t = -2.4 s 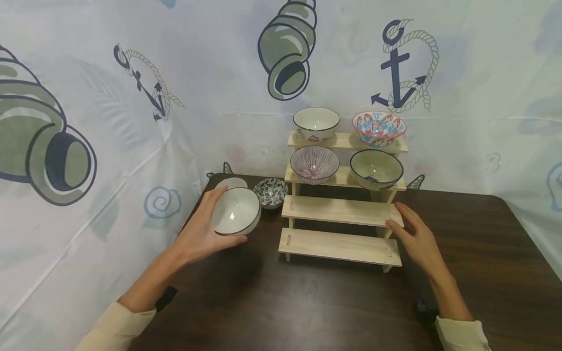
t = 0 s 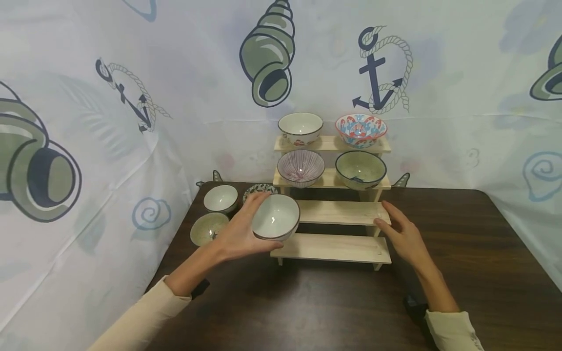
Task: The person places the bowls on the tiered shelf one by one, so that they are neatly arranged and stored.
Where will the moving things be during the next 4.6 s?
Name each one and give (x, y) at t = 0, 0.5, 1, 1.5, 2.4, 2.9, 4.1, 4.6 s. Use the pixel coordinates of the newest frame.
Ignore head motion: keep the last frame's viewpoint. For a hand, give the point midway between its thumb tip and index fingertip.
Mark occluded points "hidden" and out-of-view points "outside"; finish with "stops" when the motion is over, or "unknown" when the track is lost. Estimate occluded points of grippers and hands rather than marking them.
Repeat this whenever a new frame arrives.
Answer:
white bowl with dark rim: (276, 218) (288, 223) (297, 224) (307, 223) (328, 227) (335, 222) (356, 218) (362, 215)
left hand: (271, 218) (282, 222) (292, 224) (301, 224) (321, 227) (329, 223) (348, 218) (355, 214)

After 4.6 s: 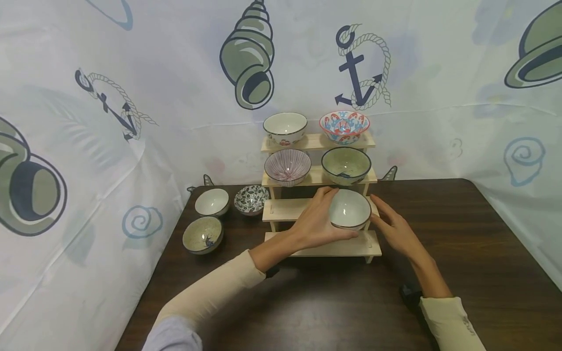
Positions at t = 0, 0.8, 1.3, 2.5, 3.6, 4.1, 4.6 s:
left hand: (341, 210) (346, 207) (345, 205) (325, 211) (303, 217) (292, 220) (276, 217)

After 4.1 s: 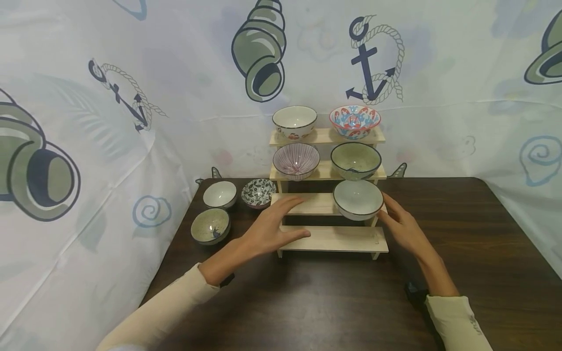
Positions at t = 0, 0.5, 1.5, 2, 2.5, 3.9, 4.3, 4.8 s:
left hand: (299, 216) (283, 211) (263, 206) (254, 201) (248, 201) (254, 188) (255, 187) (259, 187)

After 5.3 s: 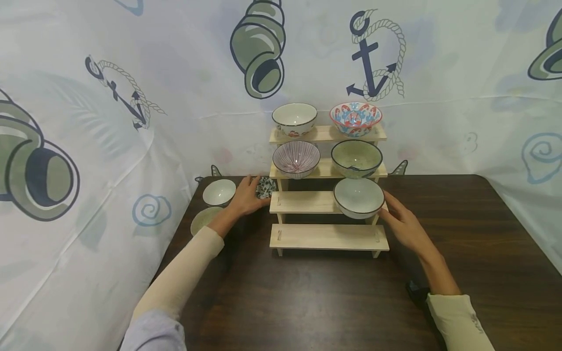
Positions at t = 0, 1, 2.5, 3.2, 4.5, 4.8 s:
black and white floral bowl: (263, 188) (258, 185) (243, 183) (240, 185) (250, 193) (251, 195)
left hand: (258, 187) (254, 185) (240, 184) (238, 185) (246, 193) (246, 193)

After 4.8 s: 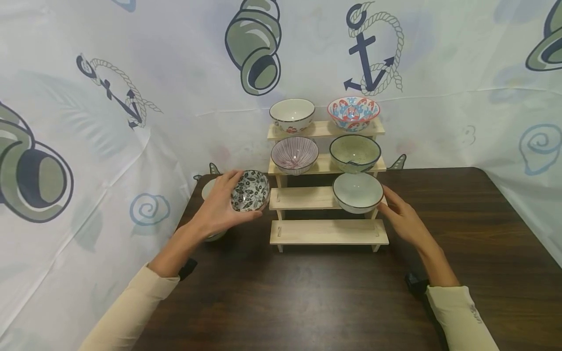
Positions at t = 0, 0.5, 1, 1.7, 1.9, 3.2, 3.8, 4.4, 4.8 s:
black and white floral bowl: (249, 192) (247, 195) (256, 203) (272, 210) (277, 212) (298, 207) (299, 204) stops
left hand: (245, 191) (244, 194) (253, 202) (269, 211) (272, 211) (293, 208) (294, 206) (295, 204) (297, 202)

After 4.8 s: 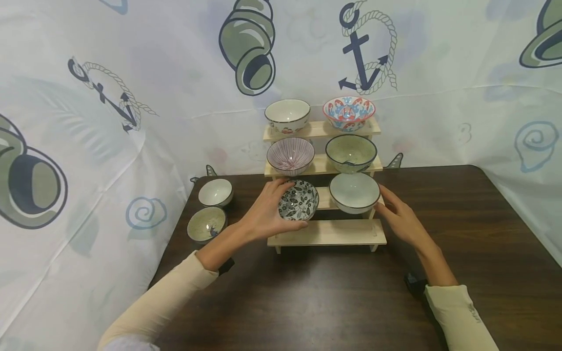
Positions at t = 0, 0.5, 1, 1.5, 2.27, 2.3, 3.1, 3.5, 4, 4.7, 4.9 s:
left hand: (293, 202) (292, 200) (292, 198) (294, 198) (286, 199) (286, 198) (270, 201) (261, 204) (252, 206) (238, 210) (234, 212)

